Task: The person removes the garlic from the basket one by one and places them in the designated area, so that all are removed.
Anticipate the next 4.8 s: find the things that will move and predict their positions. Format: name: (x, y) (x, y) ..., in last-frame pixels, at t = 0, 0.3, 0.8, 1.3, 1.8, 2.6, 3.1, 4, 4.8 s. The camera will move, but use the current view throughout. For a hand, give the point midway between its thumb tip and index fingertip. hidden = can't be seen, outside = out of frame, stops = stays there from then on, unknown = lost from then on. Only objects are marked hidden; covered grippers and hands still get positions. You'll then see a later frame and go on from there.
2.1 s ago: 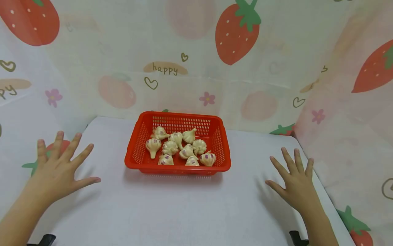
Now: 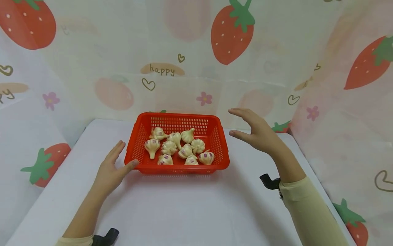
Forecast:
white garlic bulb: (187, 136) (187, 136) (187, 136) (187, 136) (187, 136) (187, 136) (187, 136) (187, 134) (185, 121)
right hand: (224, 123) (217, 114) (203, 108) (196, 108) (193, 117) (190, 129) (190, 131) (188, 130) (188, 117)

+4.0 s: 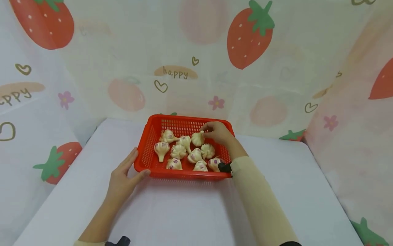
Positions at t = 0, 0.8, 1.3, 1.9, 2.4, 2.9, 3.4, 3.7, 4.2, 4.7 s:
white garlic bulb: (198, 139) (197, 126) (208, 124) (225, 129) (239, 138) (250, 145) (250, 150) (250, 153) (246, 158) (246, 160)
right hand: (199, 133) (199, 121) (211, 119) (229, 124) (241, 134) (252, 142) (251, 146) (250, 149) (246, 153) (245, 153)

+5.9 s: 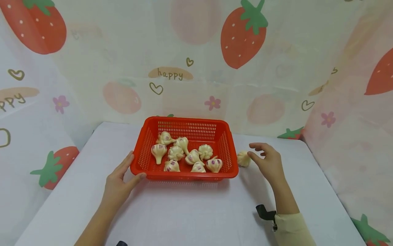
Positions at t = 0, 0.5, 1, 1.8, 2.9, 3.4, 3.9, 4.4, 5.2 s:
right hand: (243, 147) (237, 138) (217, 122) (189, 115) (180, 132) (181, 135) (182, 137) (182, 140) (180, 141)

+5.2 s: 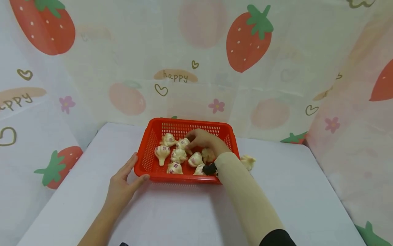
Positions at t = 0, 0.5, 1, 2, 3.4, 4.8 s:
white garlic bulb: (183, 144) (183, 144) (183, 143) (184, 142) (208, 133) (257, 149)
right hand: (183, 143) (183, 143) (183, 143) (188, 140) (212, 128) (258, 147)

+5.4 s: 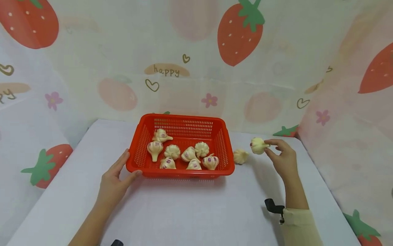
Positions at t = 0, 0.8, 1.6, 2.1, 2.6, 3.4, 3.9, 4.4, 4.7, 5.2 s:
white garlic bulb: (258, 146) (257, 155) stops
right hand: (258, 144) (257, 150) (253, 149) (250, 149) (252, 149) (255, 145) (252, 140) (236, 140) (222, 140) (200, 143)

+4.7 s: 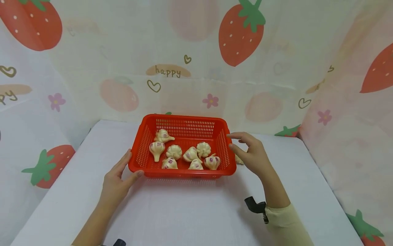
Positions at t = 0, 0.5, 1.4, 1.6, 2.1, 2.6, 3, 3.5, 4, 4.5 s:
right hand: (223, 140) (201, 143) (173, 144) (168, 138) (163, 123) (166, 127) (168, 131) (168, 135) (167, 137) (166, 138)

